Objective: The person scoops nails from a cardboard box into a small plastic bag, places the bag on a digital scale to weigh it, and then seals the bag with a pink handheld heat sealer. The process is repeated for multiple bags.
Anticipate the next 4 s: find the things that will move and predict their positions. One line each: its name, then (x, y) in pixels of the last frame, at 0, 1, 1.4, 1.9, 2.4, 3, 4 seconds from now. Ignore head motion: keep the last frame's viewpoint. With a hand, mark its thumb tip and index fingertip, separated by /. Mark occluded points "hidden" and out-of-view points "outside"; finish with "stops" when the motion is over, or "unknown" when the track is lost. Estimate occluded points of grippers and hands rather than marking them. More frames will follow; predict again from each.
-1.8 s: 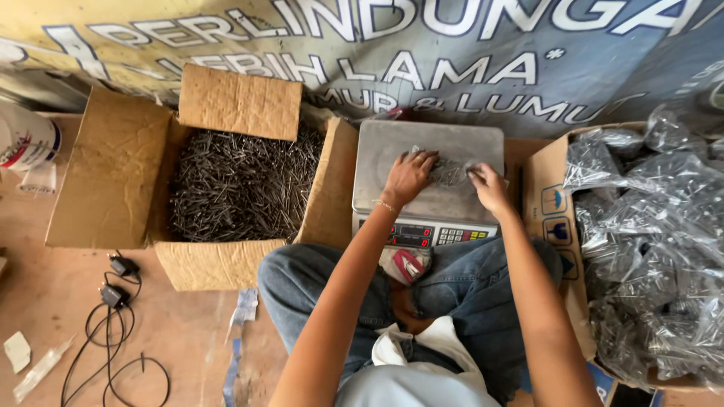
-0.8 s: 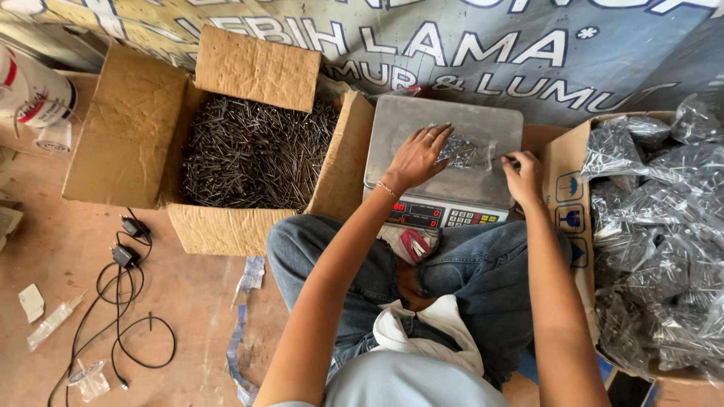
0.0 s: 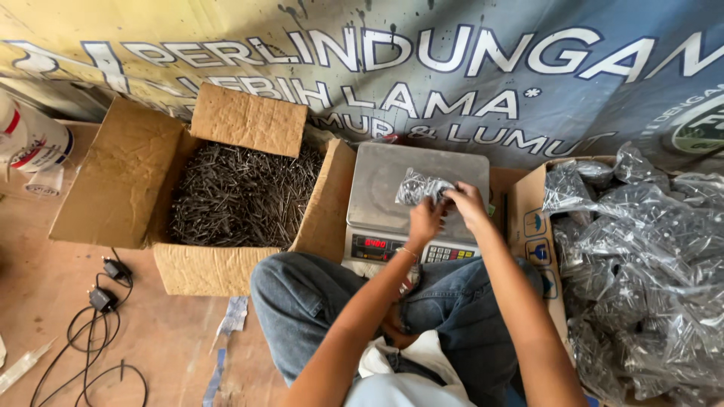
left hand: (449, 198)/(443, 208) (415, 168)/(415, 164) (420, 171)/(412, 168) (415, 175)/(426, 177) (422, 183)/(421, 180) (414, 192)/(416, 183) (410, 179)/(408, 172)
right hand: (437, 192)/(440, 189) (448, 170)/(452, 172) (437, 179)/(441, 166) (444, 193)/(449, 186) (434, 197)/(443, 190) (434, 192)/(434, 184) (429, 189)/(433, 183)

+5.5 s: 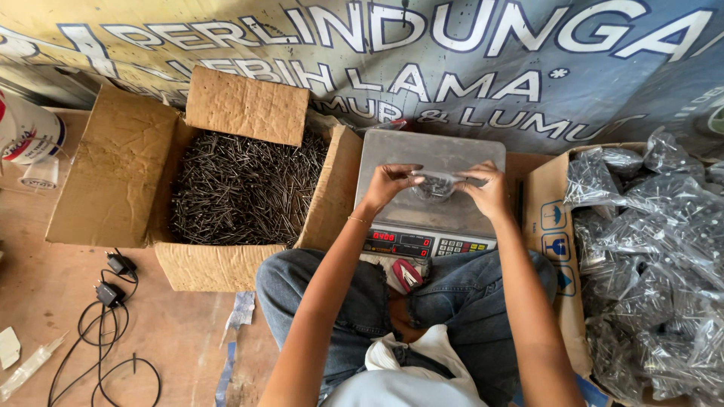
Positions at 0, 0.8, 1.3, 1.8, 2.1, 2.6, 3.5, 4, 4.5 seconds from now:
clear plastic bag filled with nails: (433, 185) (436, 180) (436, 187) (429, 190) (429, 189) (421, 196) (415, 197) (418, 198) (430, 193)
pink handheld sealer: (407, 274) (407, 274) (446, 226) (453, 172) (447, 172) (439, 171) (435, 173) (443, 176) (472, 174)
left hand: (440, 183)/(433, 164) (438, 168)/(432, 166) (436, 181)/(432, 178) (432, 177)/(429, 176) (436, 177)/(431, 177) (433, 178)/(429, 176) (428, 182)/(422, 178) stops
right hand: (442, 186)/(449, 171) (394, 269)/(408, 259) (446, 215)/(451, 214) (445, 164)/(470, 161) (440, 167)/(468, 159) (445, 151)/(450, 152) (441, 155)/(441, 160) (438, 161)/(449, 162) (471, 156)/(479, 153)

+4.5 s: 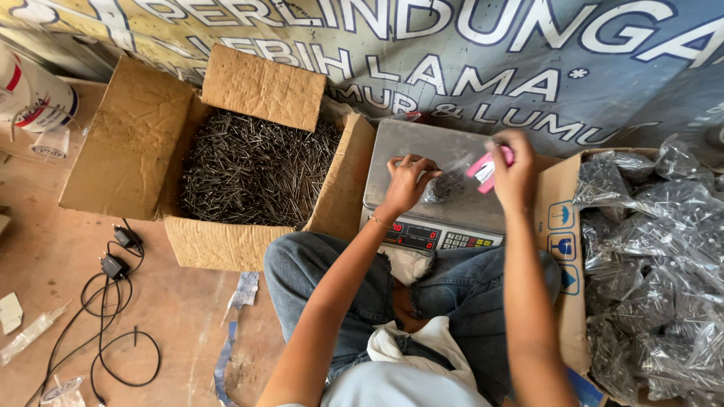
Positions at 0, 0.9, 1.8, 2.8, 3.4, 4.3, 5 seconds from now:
clear plastic bag filled with nails: (445, 184) (446, 186) (458, 187) (457, 187) (457, 187) (453, 179) (441, 169)
pink handheld sealer: (489, 167) (483, 185) (489, 165) (474, 175) (469, 179) (474, 174) (392, 270)
left hand: (446, 176)/(441, 172) (446, 171)/(440, 164) (465, 185)/(462, 177) (463, 185)/(459, 177) (463, 185)/(459, 177) (462, 200)/(463, 161) (453, 178)/(437, 150)
right hand: (490, 149)/(497, 147) (466, 179)/(468, 175) (478, 167)/(485, 146) (470, 157)/(478, 160) (476, 161)/(481, 166) (474, 159)/(482, 159) (391, 265)/(391, 252)

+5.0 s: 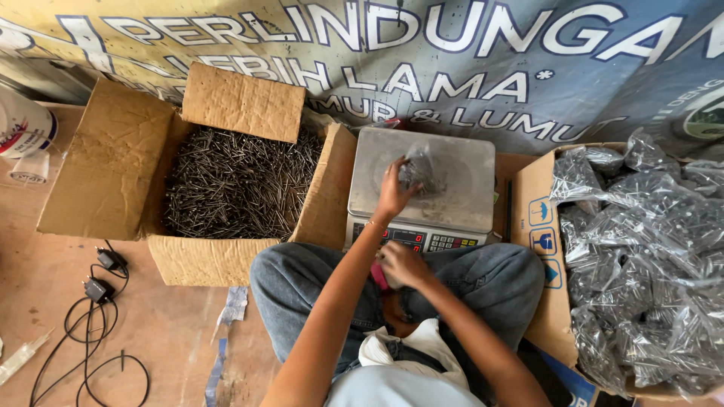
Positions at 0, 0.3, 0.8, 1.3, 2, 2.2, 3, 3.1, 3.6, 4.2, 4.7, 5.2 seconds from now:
clear plastic bag filled with nails: (417, 172) (417, 169) (416, 186) (446, 187) (706, 155) (672, 165) (617, 170) (617, 170) hidden hidden hidden hidden
left hand: (430, 180)/(412, 153) (425, 203)/(403, 196) (402, 189)/(396, 198) (446, 187)/(434, 183) (688, 149)/(673, 132) (661, 175)/(642, 164) (582, 194)/(598, 176) (546, 202)/(564, 184) (411, 265)/(410, 258) (398, 265)/(395, 255) stops
right hand: (378, 269)/(377, 257) (423, 194)/(444, 173) (433, 180)/(439, 190) (439, 185)/(457, 182) (673, 162)/outside (635, 181)/(654, 162) (550, 216)/(565, 193) (527, 220)/(539, 198) (410, 270)/(410, 262) (409, 265)/(409, 267) stops

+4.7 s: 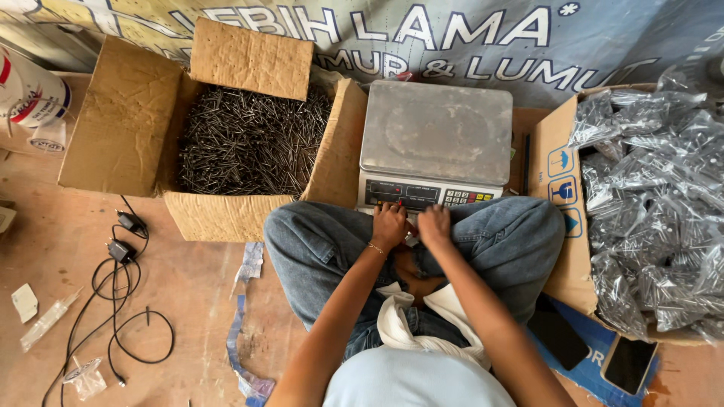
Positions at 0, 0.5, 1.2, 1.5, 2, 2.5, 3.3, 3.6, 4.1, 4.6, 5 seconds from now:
small clear plastic bag: hidden hidden (423, 220) (425, 195) (421, 182) (418, 128) (404, 123) (404, 129) (422, 166) (392, 160) (355, 165)
left hand: (411, 223)/(409, 213) (411, 223)/(409, 212) (414, 221)/(409, 210) (433, 208)/(424, 188) (425, 191)/(407, 162) (415, 162)/(408, 156) (424, 170)/(396, 137) (412, 163)/(411, 153) (408, 179)/(411, 179) (396, 173)/(377, 169) (341, 169)/(352, 163)
right hand: (421, 226)/(422, 227) (418, 226)/(418, 230) (427, 202)/(427, 201) (438, 177)/(440, 179) (433, 180)/(441, 178) (425, 163)/(434, 159) (426, 156)/(429, 152) (419, 164)/(421, 157) (437, 168)/(438, 156) (396, 181)/(409, 163) (364, 174)/(351, 163)

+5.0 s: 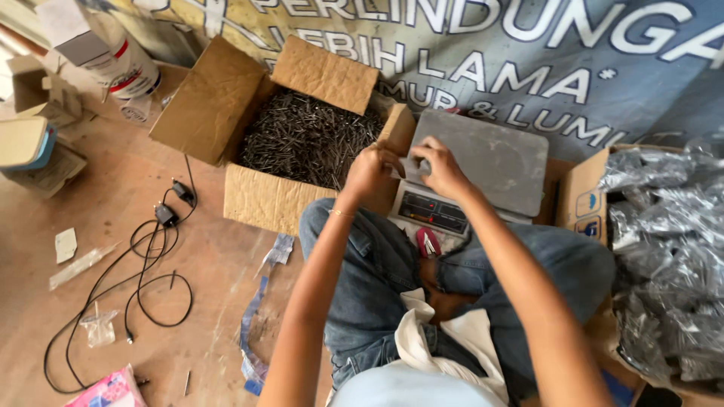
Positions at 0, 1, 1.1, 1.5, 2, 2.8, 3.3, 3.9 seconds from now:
small clear plastic bag: (411, 168) (300, 133) (290, 133) (292, 137) (299, 141) (304, 154) (315, 156) (309, 159)
handful of nails: hidden hidden hidden hidden hidden (346, 133) (323, 145) (313, 149)
left hand: (399, 169)/(410, 166) (295, 140)/(289, 122) (283, 140)/(275, 122) (286, 143)/(283, 127) (290, 146)/(292, 135) (300, 162)/(305, 148) (321, 165)/(321, 156) (316, 164)/(318, 148)
right hand: (416, 180)/(408, 166) (322, 145)/(318, 123) (316, 157)/(316, 130) (301, 153)/(311, 125) (312, 134)/(312, 126) (339, 145)/(339, 133) (320, 159)/(318, 148) (318, 158)/(313, 157)

